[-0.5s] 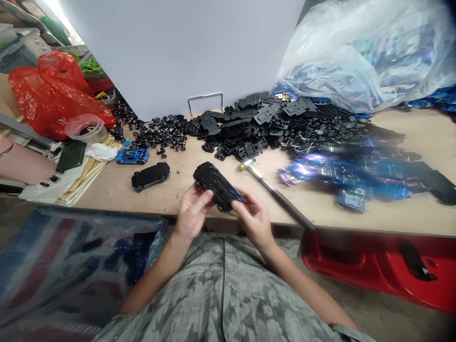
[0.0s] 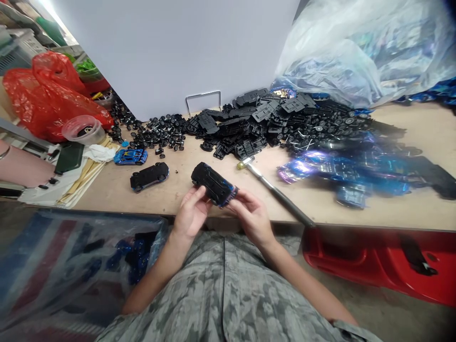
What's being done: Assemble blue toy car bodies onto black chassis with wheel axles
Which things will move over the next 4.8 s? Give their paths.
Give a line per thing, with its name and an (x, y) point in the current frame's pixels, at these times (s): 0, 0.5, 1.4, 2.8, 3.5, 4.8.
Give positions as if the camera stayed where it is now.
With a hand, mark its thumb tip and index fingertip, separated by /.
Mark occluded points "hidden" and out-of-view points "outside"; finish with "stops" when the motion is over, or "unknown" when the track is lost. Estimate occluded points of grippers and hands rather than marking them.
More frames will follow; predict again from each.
assembled blue toy car: (213, 184) (217, 187) (203, 192) (205, 196) (209, 193) (211, 188)
left hand: (207, 186)/(208, 183) (208, 188)/(216, 185) (201, 187)/(207, 173) (203, 186)/(211, 178) (207, 184)/(216, 184) (210, 187)/(208, 179)
right hand: (229, 201)/(229, 193) (229, 202)/(229, 204) (222, 206)/(226, 207) (225, 225)/(214, 218) (230, 212)/(218, 207) (232, 202)/(228, 204)

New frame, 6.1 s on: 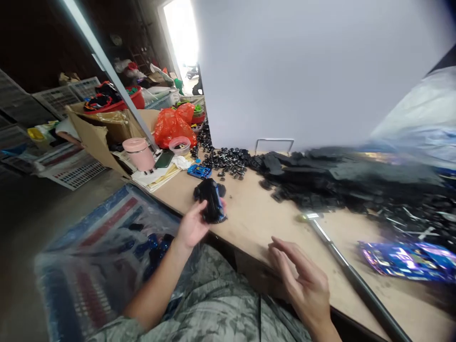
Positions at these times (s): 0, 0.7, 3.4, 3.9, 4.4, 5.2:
assembled blue toy car: (211, 200) (244, 221) (178, 141) (185, 143) (175, 144) (175, 144)
left hand: (207, 200)/(213, 192) (243, 213)/(254, 216) (181, 145)/(174, 136) (182, 135)/(178, 130) (243, 212)/(247, 197) (243, 222)/(247, 213)
right hand: (276, 252)/(271, 242) (259, 257)/(257, 238) unknown

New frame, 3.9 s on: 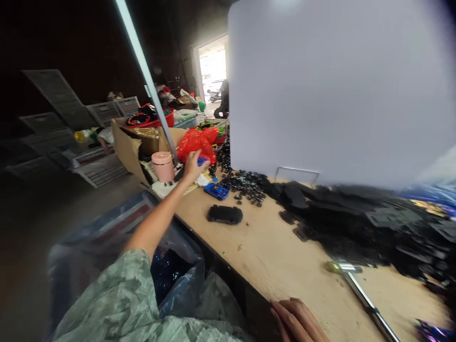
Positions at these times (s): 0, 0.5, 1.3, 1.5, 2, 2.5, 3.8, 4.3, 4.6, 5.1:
assembled blue toy car: (202, 161) (192, 161) stops
black toy car chassis: hidden hidden hidden hidden hidden (256, 236) (264, 266) (274, 267) (272, 267) (270, 268)
wheel axle with motor: hidden hidden hidden hidden hidden hidden (302, 267) (276, 267) (273, 264) (272, 262)
left hand: (201, 155)/(198, 150) (259, 244)/(264, 228) (257, 256)/(262, 246) (260, 259)/(267, 250) (258, 257)/(264, 248) (253, 236)/(252, 224) (254, 258)/(257, 250) (271, 261)/(272, 265) (275, 264)/(274, 268) (276, 264)/(273, 268)

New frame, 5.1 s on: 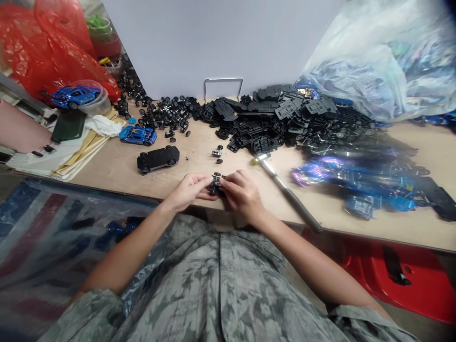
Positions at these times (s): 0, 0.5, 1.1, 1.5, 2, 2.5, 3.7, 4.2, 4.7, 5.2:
black toy car chassis: (216, 187) (229, 196) (226, 185) (222, 169) (217, 167) (234, 173) (230, 199) (231, 188) stops
wheel axle with motor: (217, 182) (217, 182) (212, 192) (217, 186) (211, 182) (227, 187) (222, 211) (229, 202) stops
thin wheel axle: hidden hidden hidden hidden hidden (332, 134) (242, 185) (233, 174) (229, 176) (229, 176)
blue toy car body shell: (312, 172) (312, 172) (312, 172) (312, 172) (312, 172) (312, 172) (312, 172) (314, 172) (324, 164) (257, 197)
left hand: (220, 182)/(219, 186) (226, 191)/(218, 187) (221, 184)/(218, 179) (214, 176)/(221, 168) (214, 171)/(216, 160) (230, 173)/(235, 171) (247, 185)/(243, 184) (236, 180)/(227, 164) (223, 179)/(224, 167) (212, 183)/(214, 175)
right hand: (223, 187)/(216, 186) (215, 194)/(232, 191) (278, 182)/(276, 175) (394, 151)/(382, 148) (294, 136)/(299, 128) (337, 135)/(328, 134) (266, 198)/(254, 194) (326, 180)/(305, 162) (324, 171)/(320, 154) (267, 201)/(252, 186)

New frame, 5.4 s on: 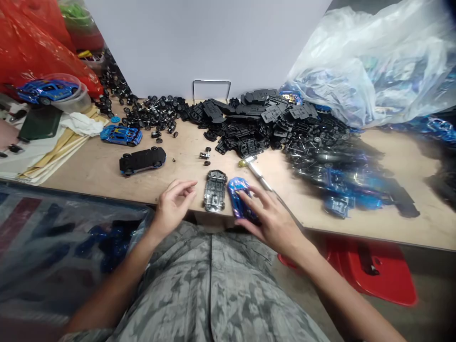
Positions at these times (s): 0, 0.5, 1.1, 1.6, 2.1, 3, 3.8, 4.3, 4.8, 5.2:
black toy car chassis: (215, 191) (215, 191) hidden hidden hidden (211, 202) (216, 189) (221, 191) (212, 184) (216, 184)
blue toy car body shell: (242, 199) (246, 191) (213, 189) (210, 189) (208, 188) (211, 198) (216, 195) (224, 199) (220, 177) (223, 173)
left hand: (195, 192)/(198, 184) (200, 196)/(202, 186) (192, 189)/(194, 182) (191, 189)/(193, 182) (190, 190)/(194, 182) (206, 232)/(211, 225) (209, 206)/(207, 193) (215, 197)/(221, 189) (211, 166)/(228, 165) (209, 167)/(223, 166)
right hand: (241, 218)/(240, 191) (256, 214)/(248, 205) (222, 218)/(207, 212) (221, 215)/(203, 207) (218, 213)/(200, 205) (209, 196)/(204, 176) (227, 197)/(227, 183) (237, 199)/(233, 187) (215, 208)/(220, 170) (228, 200)/(216, 183)

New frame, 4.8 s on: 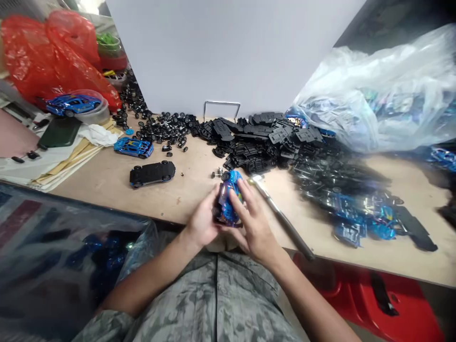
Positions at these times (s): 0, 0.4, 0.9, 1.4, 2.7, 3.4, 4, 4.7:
blue toy car body shell: (229, 197) (233, 194) (229, 194) (229, 194) (225, 218) (224, 217) (226, 203) (258, 192)
left hand: (220, 184)/(236, 185) (218, 185)/(232, 185) (217, 186)/(230, 184) (217, 186)/(231, 184) (229, 220)/(233, 214) (233, 219)/(230, 214) (226, 189)/(232, 192) (204, 184)/(224, 185)
right hand: (224, 230)/(232, 192) (238, 222)/(228, 205) (230, 220)/(216, 205) (229, 220)/(216, 205) (233, 227)/(233, 212) (235, 223)/(230, 213) (240, 202)/(237, 181) (264, 214)/(268, 205)

